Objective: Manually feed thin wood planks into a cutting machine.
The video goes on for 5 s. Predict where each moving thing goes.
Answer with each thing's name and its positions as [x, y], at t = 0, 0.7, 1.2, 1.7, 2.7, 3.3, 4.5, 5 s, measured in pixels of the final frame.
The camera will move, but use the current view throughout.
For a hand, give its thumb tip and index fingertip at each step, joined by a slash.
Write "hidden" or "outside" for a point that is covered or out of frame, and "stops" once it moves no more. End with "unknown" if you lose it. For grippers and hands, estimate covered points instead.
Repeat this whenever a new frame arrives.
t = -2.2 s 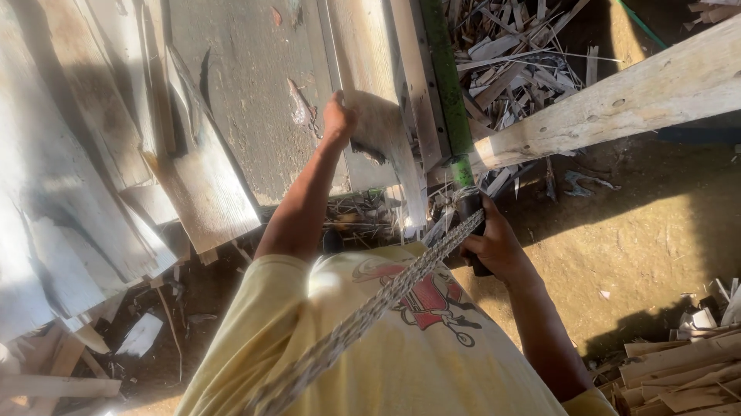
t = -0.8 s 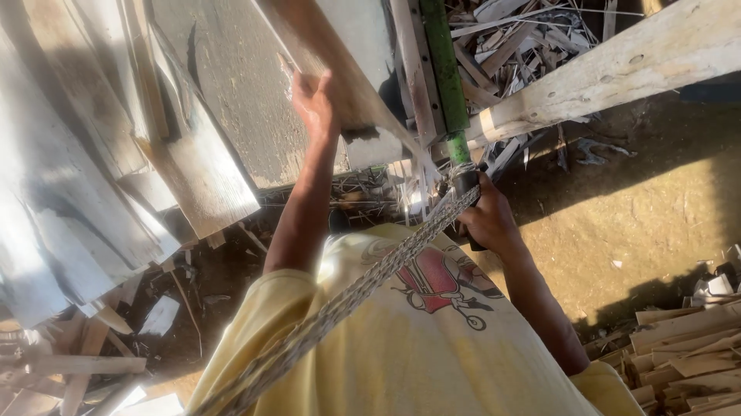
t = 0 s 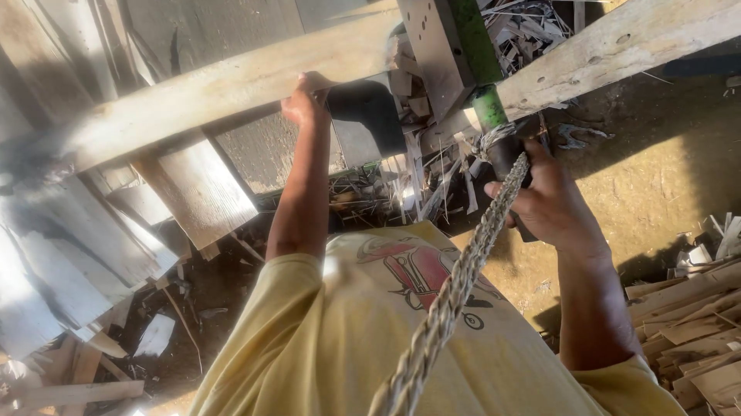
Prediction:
green cutter lever with blade and black grip: [479, 69] [445, 95] [452, 87] [456, 100] [425, 103] [457, 95] [480, 93] [469, 76]
long thin wood plank: [232, 87] [208, 81] [270, 121] [244, 109] [209, 80] [263, 91] [348, 51] [361, 36]
left hand: [303, 73]/[299, 78] [299, 99]/[290, 92] [215, 189]/[210, 171] [250, 135]/[271, 135] [262, 92]/[259, 92] [257, 107]/[257, 94] [355, 117]/[353, 116] [372, 89]/[359, 75]
right hand: [488, 186]/[494, 164] [455, 199]/[457, 175] [467, 200]/[469, 178] [464, 203]/[473, 181] [440, 197]/[448, 178] [373, 180]/[382, 158] [518, 164]/[492, 158] [479, 196]/[490, 147]

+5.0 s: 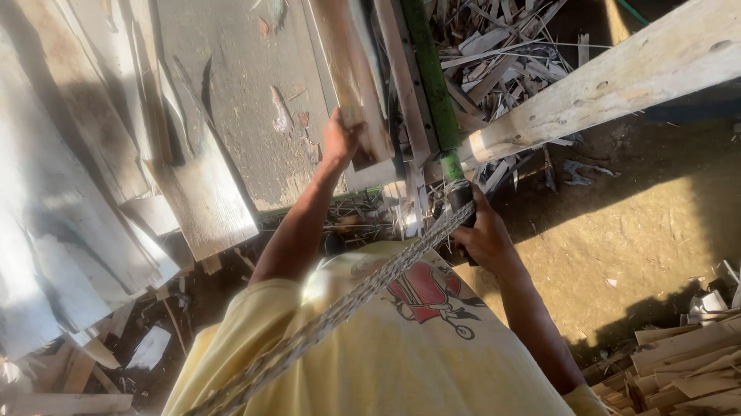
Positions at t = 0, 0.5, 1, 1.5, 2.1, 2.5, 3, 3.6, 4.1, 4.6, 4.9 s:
green cutter lever with blade and black grip: [440, 116] [444, 116] [437, 124] [457, 120] [439, 125] [454, 123] [469, 76] stops
long thin wood plank: [353, 75] [368, 77] [372, 86] [379, 93] [354, 86] [331, 129] [300, 183] [272, 222] [120, 266] outside hidden
left hand: [362, 123]/[350, 110] [365, 110]/[354, 102] [365, 99]/[354, 91] [361, 93]/[354, 87] [353, 129]/[348, 121] [333, 194]/[337, 190] [356, 254]/[356, 241] [309, 256]/[313, 235] [189, 301]/[184, 283] [38, 397]/[45, 380] outside
right hand: [453, 228]/[466, 182] [453, 223]/[467, 181] [443, 221]/[457, 188] [460, 218]/[468, 182] [446, 224]/[458, 207] [464, 221]/[472, 206] [383, 298]/[383, 262] [395, 312]/[400, 296] [289, 282]/[297, 245] [144, 328]/[137, 293] outside

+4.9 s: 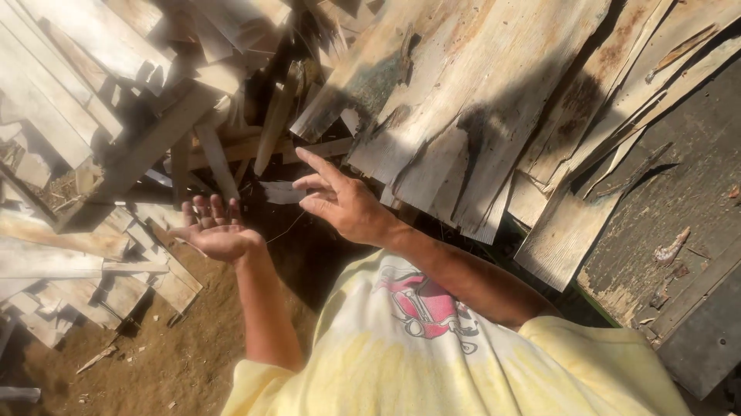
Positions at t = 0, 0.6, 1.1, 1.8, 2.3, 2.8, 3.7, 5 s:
short pale wood veneer piece: [564, 237] [564, 237] [585, 240] [591, 246] [598, 297] [635, 367] [681, 337] [686, 328]
left hand: [192, 217]/[204, 193] [451, 215]/[456, 192] [471, 221]/[478, 199] [548, 241]/[556, 236] [559, 292]/[578, 278] [599, 369]/[612, 354] [653, 336]/[661, 321] [654, 332]/[670, 321]
right hand: [313, 206]/[313, 151] [519, 255]/[552, 246] [543, 269]/[569, 259] [577, 288]/[584, 278] [570, 330]/[582, 328] [621, 407]/[626, 398] outside outside

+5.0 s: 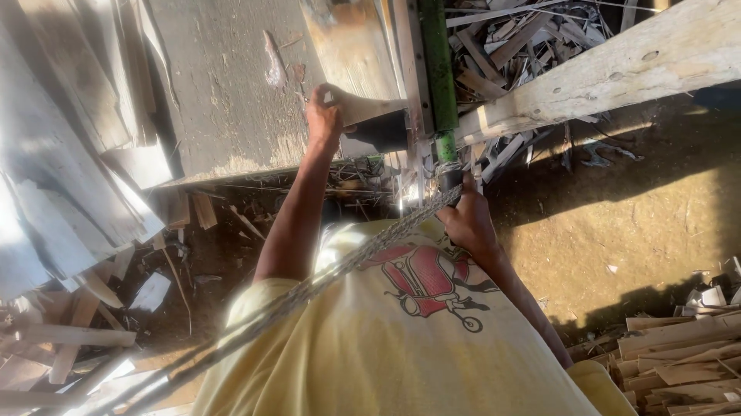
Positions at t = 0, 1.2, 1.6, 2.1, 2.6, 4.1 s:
green cutter lever with blade and black grip: [441, 98] [455, 104] [455, 104] [455, 104] [459, 102] [426, 80]
short pale wood veneer piece: [357, 64] [327, 125] [367, 124] [373, 112] [379, 85] [360, 52]
left hand: [340, 107]/[334, 85] [333, 163]/[328, 163] [356, 160]/[349, 144] [373, 155]/[374, 147] [358, 112]/[355, 101] [353, 75]/[351, 62]
right hand: [444, 206]/[452, 178] [433, 177]/[409, 159] [407, 172]/[398, 166] [386, 191]/[382, 173] [457, 212]/[461, 170] [433, 207]/[443, 175]

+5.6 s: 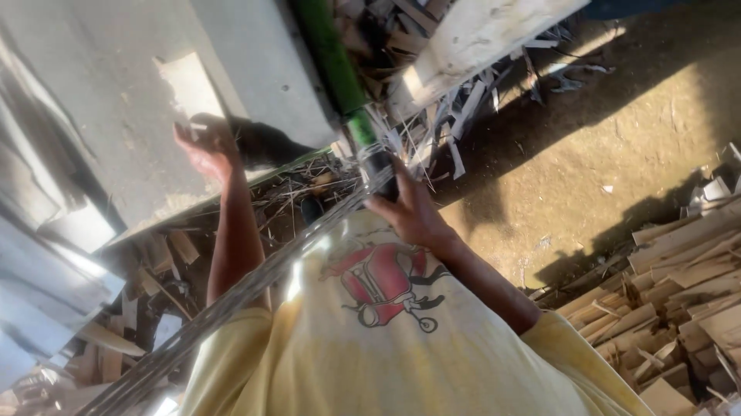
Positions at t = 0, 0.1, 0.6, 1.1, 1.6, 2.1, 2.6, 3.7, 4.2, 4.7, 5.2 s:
green cutter lever with blade and black grip: [342, 87] [347, 85] [357, 88] [371, 46] [371, 46] [371, 46] [371, 46] [369, 66] [367, 65] [391, 54] [377, 84]
short pale wood veneer piece: [195, 92] [189, 86] [228, 97] stops
narrow wood veneer strip: hidden hidden hidden hidden hidden [376, 69] outside [246, 88] [279, 67] [287, 60] [259, 73]
left hand: [207, 114]/[176, 117] [217, 109]/[175, 115] [249, 113]/[191, 107] [263, 97]/[215, 92] [268, 96]/[223, 86] [260, 96]/[213, 93] [279, 118]/[248, 109] [204, 133]/[205, 131] [223, 74]/[226, 67] [222, 70]/[227, 65] [222, 114]/[227, 106]
right hand: [369, 195]/[377, 154] [375, 200]/[385, 152] [402, 179]/[387, 157] [333, 134]/[332, 129] [351, 100]/[350, 99] [390, 86]/[389, 87] [441, 50]/[445, 37] [402, 218]/[405, 179] [402, 200]/[406, 164] [418, 204]/[423, 166] [403, 196]/[412, 165]

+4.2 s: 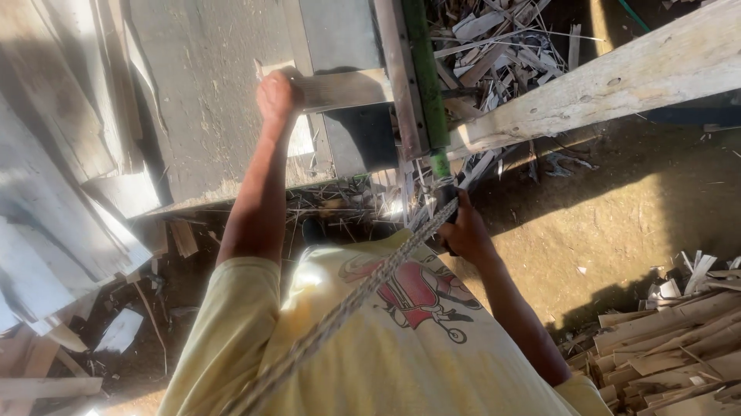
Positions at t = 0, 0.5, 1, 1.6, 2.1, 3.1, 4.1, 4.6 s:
green cutter lever with blade and black grip: [431, 104] [464, 99] [427, 122] [434, 121] [422, 123] [410, 107] [452, 56] [452, 56]
short pale wood veneer piece: [295, 129] [295, 129] [295, 129] [295, 129] [295, 129] [279, 109] [341, 203] [272, 249]
narrow wood veneer strip: [342, 89] [350, 85] [322, 90] [357, 88] [367, 81] [271, 109] [335, 213] [256, 270]
left hand: [292, 82]/[296, 78] [291, 79]/[296, 76] [280, 116]/[284, 110] [352, 127]/[349, 117] [360, 112]/[355, 104] [278, 159]/[263, 144] [306, 250]/[303, 227] [267, 324]/[259, 299]
right hand: [438, 221]/[444, 192] [462, 224]/[468, 194] [430, 221]/[442, 196] [436, 220]/[444, 185] [430, 221]/[438, 194] [413, 218]/[425, 196] [390, 239]/[383, 236] [274, 297]/[272, 279]

